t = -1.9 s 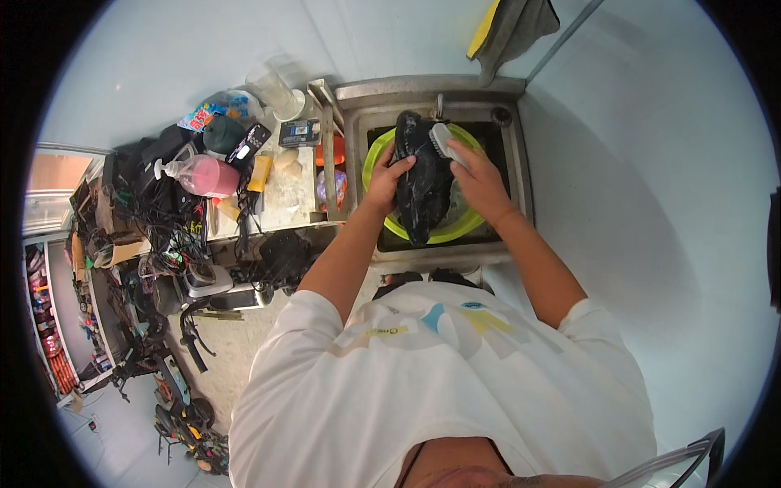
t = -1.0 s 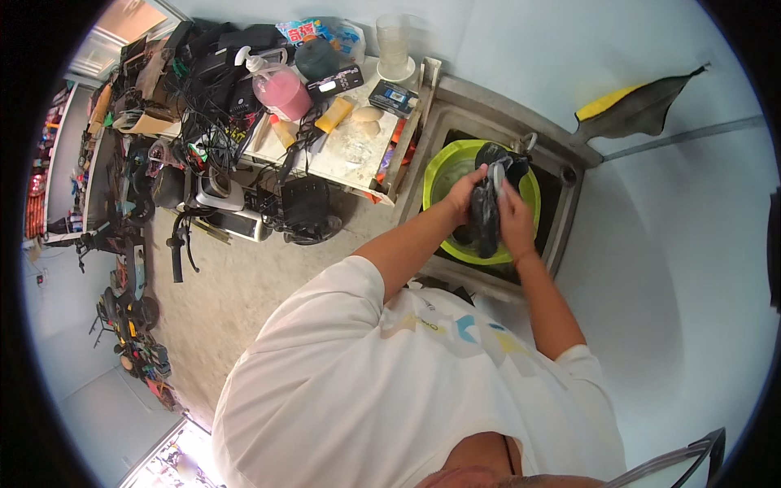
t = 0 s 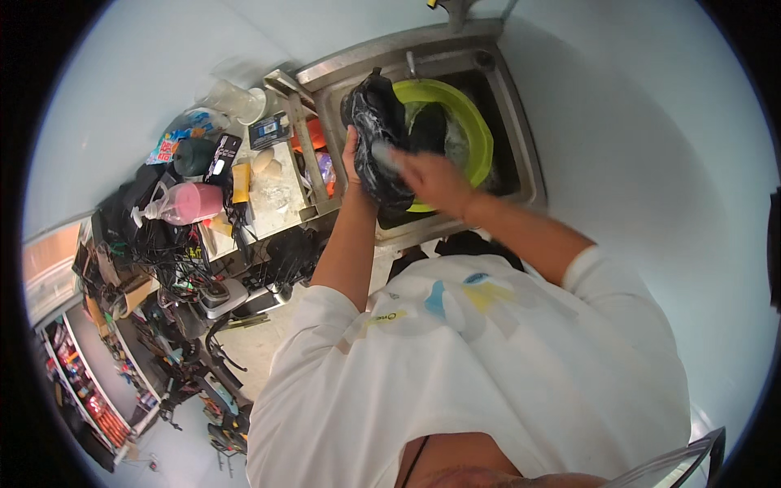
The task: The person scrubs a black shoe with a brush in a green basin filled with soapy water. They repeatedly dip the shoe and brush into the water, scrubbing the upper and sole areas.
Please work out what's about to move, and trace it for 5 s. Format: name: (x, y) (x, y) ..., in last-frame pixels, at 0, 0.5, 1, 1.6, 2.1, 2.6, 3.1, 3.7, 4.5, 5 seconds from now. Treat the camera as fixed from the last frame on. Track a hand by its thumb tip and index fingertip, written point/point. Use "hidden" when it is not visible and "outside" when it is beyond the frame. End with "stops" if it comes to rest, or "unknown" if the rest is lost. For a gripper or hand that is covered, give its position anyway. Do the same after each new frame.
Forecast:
black sneaker: (378, 138) (380, 140) (365, 138) (398, 126) (400, 138) (403, 135) (415, 146) (408, 149) (407, 147) (403, 144)
white scrub brush: (387, 155) (390, 158) (418, 122) (432, 118) (408, 151) (417, 140) (429, 120) (419, 130) (403, 160) (401, 165)
left hand: (349, 126)/(378, 116) (350, 124)/(378, 115) (368, 130)/(380, 112) (382, 129)/(401, 132) (394, 155)/(396, 150) (387, 155)/(389, 150) (396, 159)/(396, 150) (388, 163)/(391, 157) stops
right hand: (406, 172)/(396, 154) (403, 171)/(392, 155) (424, 139)/(426, 112) (417, 148)/(434, 115) (427, 161)/(419, 146) (426, 153)/(419, 141) (436, 143)/(428, 127) (435, 142)/(427, 126) (420, 164)/(412, 149) (418, 163)/(410, 148)

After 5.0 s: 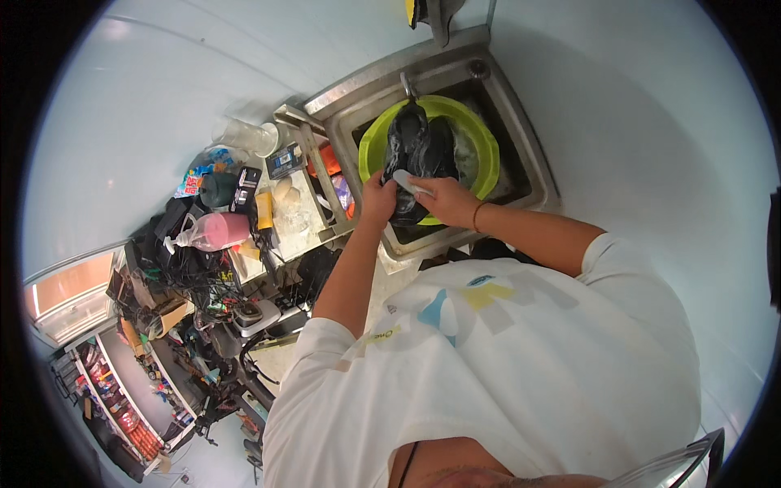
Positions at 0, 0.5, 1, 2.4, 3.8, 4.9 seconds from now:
black sneaker: (408, 161) (396, 153) (396, 151) (422, 168) (433, 154) (421, 176)
white scrub brush: (406, 182) (411, 172) (417, 166) (427, 133) (418, 174) (429, 133)
right hand: (421, 177)/(413, 165) (425, 186)/(415, 175) (433, 182)/(424, 167) (435, 154)/(430, 136) (433, 179)/(424, 162) (445, 156)/(428, 122)

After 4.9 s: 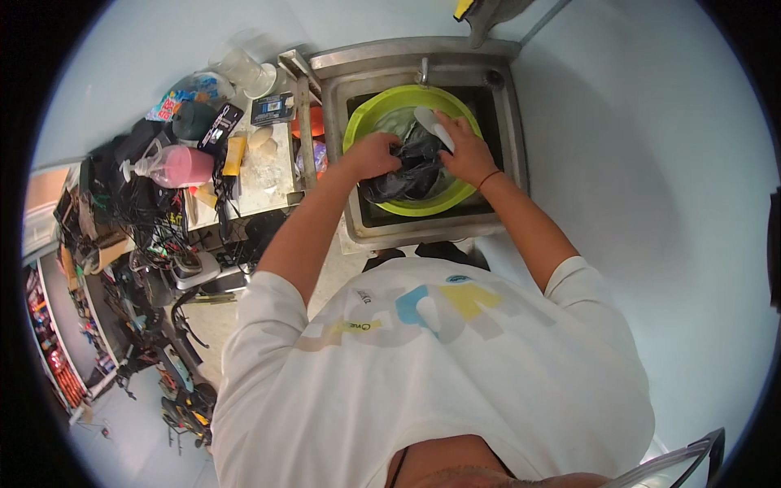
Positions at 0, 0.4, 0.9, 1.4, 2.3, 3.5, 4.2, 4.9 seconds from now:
black sneaker: (409, 165) (398, 169) (396, 140) (397, 161) (385, 187) (394, 139) (406, 128) (406, 128)
white scrub brush: (432, 126) (423, 140) (428, 128) (417, 137) (397, 153) (452, 172) (459, 181) (461, 159)
left hand: (396, 166)/(399, 148) (405, 146)/(415, 127) (399, 130)/(389, 126) (392, 136)/(392, 152) (393, 165)/(375, 174) (384, 145)/(362, 129) (428, 162)/(410, 152) (420, 155)/(415, 151)
right hand: (439, 153)/(435, 116) (432, 160)/(427, 128) (418, 143)/(434, 121) (429, 125)/(425, 103) (414, 163)/(404, 145) (451, 180)/(456, 169) (454, 191)/(461, 177) (452, 174)/(460, 157)

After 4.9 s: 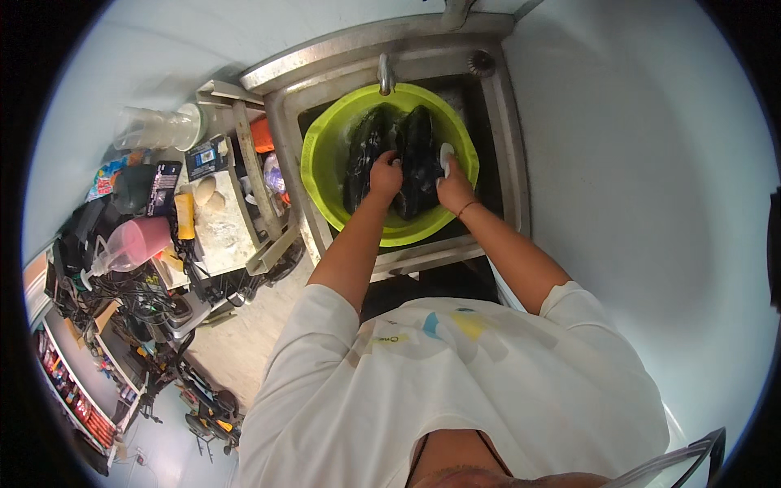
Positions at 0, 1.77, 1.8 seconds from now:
white scrub brush: (447, 159) (347, 197) (347, 199)
left hand: (398, 158)/(393, 151) (323, 161)/(355, 149) (325, 162)/(356, 150)
right hand: (438, 179)/(446, 155) (357, 221)/(348, 201) (359, 211)/(351, 190)

